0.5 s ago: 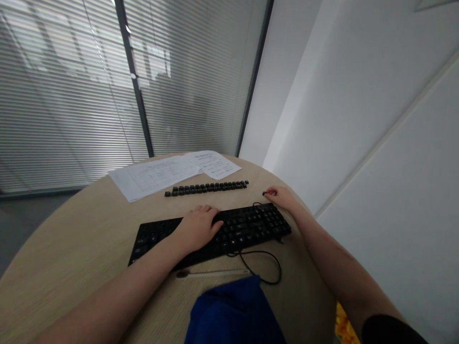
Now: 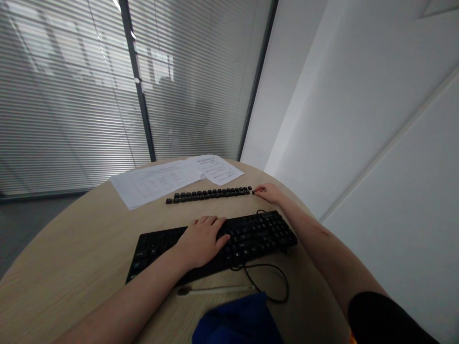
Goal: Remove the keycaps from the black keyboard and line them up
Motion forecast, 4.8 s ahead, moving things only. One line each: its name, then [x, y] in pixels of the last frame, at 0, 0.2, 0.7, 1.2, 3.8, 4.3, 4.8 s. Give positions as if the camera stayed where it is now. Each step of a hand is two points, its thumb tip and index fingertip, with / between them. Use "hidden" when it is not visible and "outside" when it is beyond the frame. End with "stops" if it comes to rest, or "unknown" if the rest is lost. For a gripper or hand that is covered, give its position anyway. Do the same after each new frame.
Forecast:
wire keycap puller with black handle: hidden hidden hidden [279, 201] hidden [271, 210] [273, 210]
right hand: [255, 193]/[255, 192] [255, 193]/[253, 191] [256, 187]/[255, 189] [281, 187]/[270, 198] unknown

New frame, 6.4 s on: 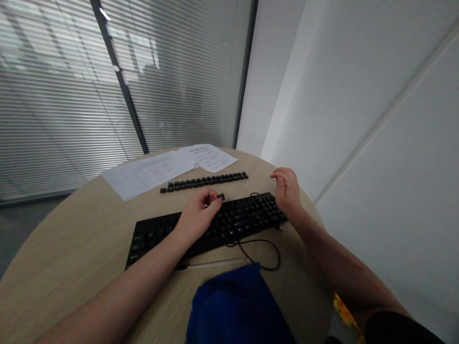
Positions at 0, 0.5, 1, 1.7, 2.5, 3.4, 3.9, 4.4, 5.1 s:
wire keycap puller with black handle: [247, 215] [248, 210] [251, 205] hidden hidden [268, 176] [272, 183] [269, 188] [267, 188]
black keycap: [221, 197] [230, 204] [233, 205] [250, 175] stops
left hand: [220, 200]/[216, 205] [231, 207]/[227, 211] [232, 210]/[230, 213] [225, 220]/[223, 206] stops
right hand: [280, 178]/[270, 179] [239, 212]/[234, 203] [243, 207]/[239, 202] [252, 178]/[250, 176] [251, 178]/[249, 175] [266, 162]/[261, 174] [273, 175]/[269, 182] [267, 181]/[265, 189] [266, 182]/[264, 190]

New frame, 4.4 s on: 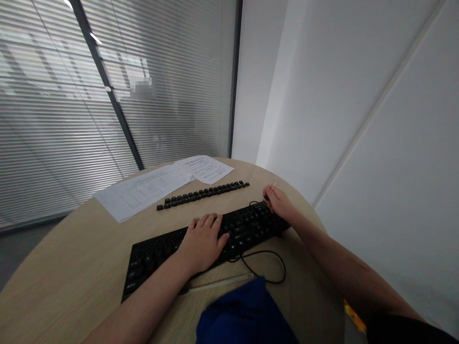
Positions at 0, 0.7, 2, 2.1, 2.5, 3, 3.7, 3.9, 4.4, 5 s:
right hand: [265, 189]/[264, 197] [264, 189]/[263, 198] [260, 192]/[262, 202] [259, 193]/[261, 203] [257, 193]/[259, 202] [266, 189]/[266, 198] [263, 190]/[264, 199] stops

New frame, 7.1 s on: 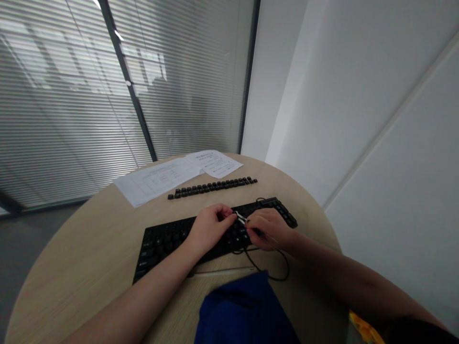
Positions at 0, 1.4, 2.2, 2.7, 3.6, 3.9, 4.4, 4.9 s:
black keycap: [234, 211] [238, 215] [267, 181] [260, 177] stops
left hand: [236, 215]/[233, 218] [240, 217]/[234, 220] [233, 227]/[233, 212] stops
right hand: [248, 232]/[248, 235] [245, 222]/[242, 215] [268, 182]/[268, 181] [262, 180]/[261, 178] stops

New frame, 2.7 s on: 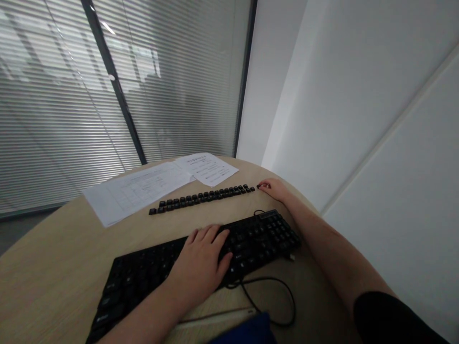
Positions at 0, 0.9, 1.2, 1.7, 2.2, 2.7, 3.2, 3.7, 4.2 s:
wire keycap puller with black handle: hidden hidden hidden hidden hidden hidden [288, 186] [286, 201] [280, 206]
right hand: [260, 189]/[258, 186] [259, 189]/[257, 186] [259, 190]/[256, 185] [258, 190]/[256, 187] [258, 190]/[256, 187] [266, 179]/[262, 179] [295, 169]/[283, 183] [289, 191]/[282, 199] [278, 199]/[275, 206]

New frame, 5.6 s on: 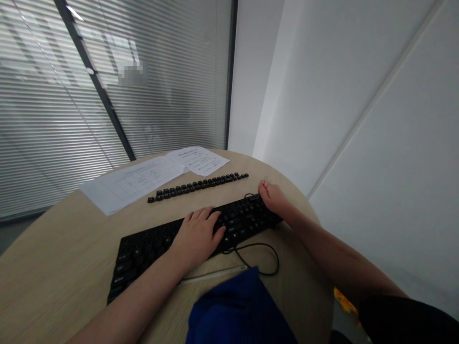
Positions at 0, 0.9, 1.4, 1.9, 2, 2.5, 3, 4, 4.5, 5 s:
wire keycap puller with black handle: [263, 189] [267, 189] [267, 187] [256, 211] [251, 219] [241, 230] [245, 211] hidden hidden hidden
black keycap: hidden hidden hidden [237, 204] [229, 210] [220, 218] [224, 215] [257, 175] [249, 174] [249, 174]
left hand: [223, 226]/[221, 213] [223, 226]/[220, 213] [222, 227]/[220, 213] [224, 217]/[224, 211] [226, 216]/[224, 213] [219, 219]/[216, 223] [226, 217]/[220, 223] [218, 225]/[216, 212] stops
right hand: [258, 185]/[260, 195] [266, 181]/[265, 191] [270, 178]/[266, 188] [251, 212]/[250, 215] [245, 222]/[243, 224] [238, 232]/[239, 235] [244, 213]/[232, 209] [257, 176]/[257, 175] [252, 176]/[249, 174] [251, 176]/[250, 173]

